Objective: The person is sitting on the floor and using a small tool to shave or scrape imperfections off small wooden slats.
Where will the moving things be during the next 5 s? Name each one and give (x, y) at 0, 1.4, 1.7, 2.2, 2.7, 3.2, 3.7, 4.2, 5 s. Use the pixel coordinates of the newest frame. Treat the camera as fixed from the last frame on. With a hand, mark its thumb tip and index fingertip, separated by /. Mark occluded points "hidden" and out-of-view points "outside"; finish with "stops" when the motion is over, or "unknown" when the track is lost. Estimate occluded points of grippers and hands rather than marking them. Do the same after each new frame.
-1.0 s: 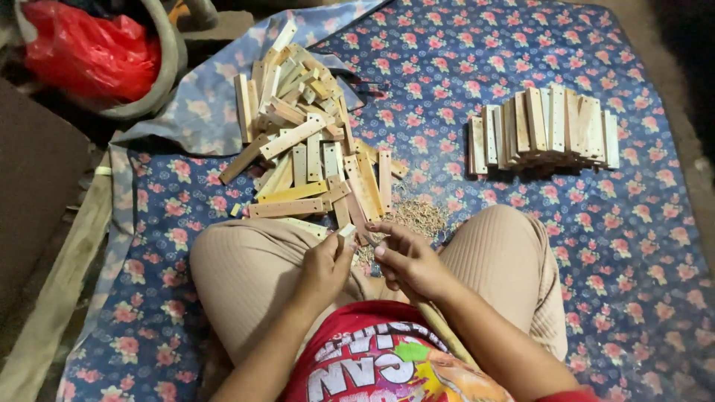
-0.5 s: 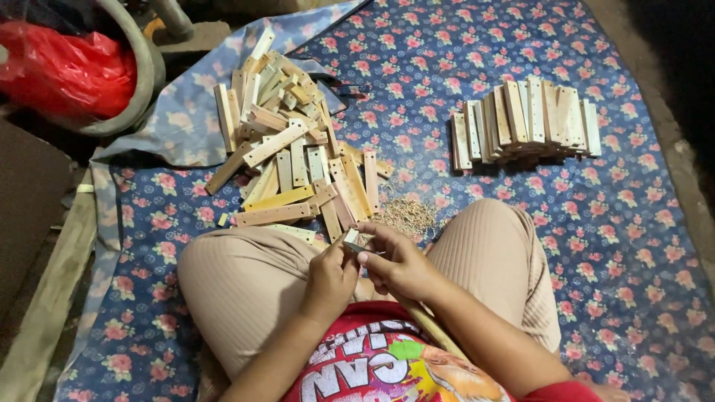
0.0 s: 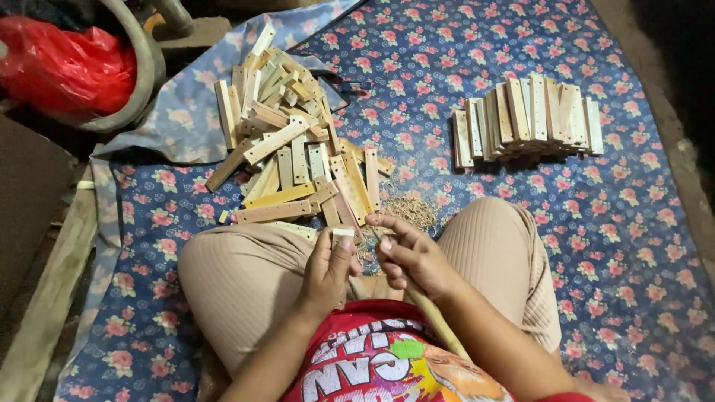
pale wooden slat: (342, 248) (356, 271) (358, 276) (362, 284) (364, 292) (364, 262) (360, 262) (352, 264) (356, 274)
carving knife with long wooden handle: (431, 315) (429, 329) (433, 330) (439, 327) (469, 304) (437, 332) (433, 330) (434, 319) (452, 306)
left hand: (345, 241)/(357, 234) (358, 254)/(359, 241) (359, 250)/(359, 239) (361, 245)/(370, 243) (363, 269)/(373, 252) (367, 257)/(366, 236) (365, 257)/(363, 234) (344, 240)/(367, 236) (362, 262)/(368, 278)
right hand: (384, 243)/(373, 221) (370, 262)/(361, 229) (376, 259)/(364, 228) (382, 254)/(368, 227) (427, 221)/(415, 202) (379, 261)/(371, 229) (376, 259)/(368, 225) (385, 247)/(375, 223) (414, 223)/(406, 206)

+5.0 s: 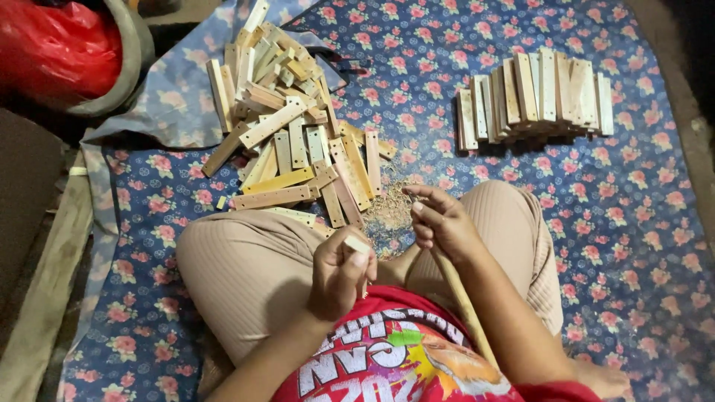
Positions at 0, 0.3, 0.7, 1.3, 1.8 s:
pale wooden slat: (359, 259) (340, 236) (376, 258) (369, 224) (371, 225)
carving knife with long wooden handle: (457, 290) (431, 297) (455, 284) (439, 309) (447, 307)
left hand: (365, 247)/(372, 263) (295, 218)/(313, 236) (363, 256)/(384, 237) (368, 231)/(375, 211) (377, 232)/(375, 222)
right hand: (418, 206)/(410, 189) (377, 231)/(369, 228) (390, 211)/(390, 188) (385, 237)/(378, 203) (394, 231)/(381, 209)

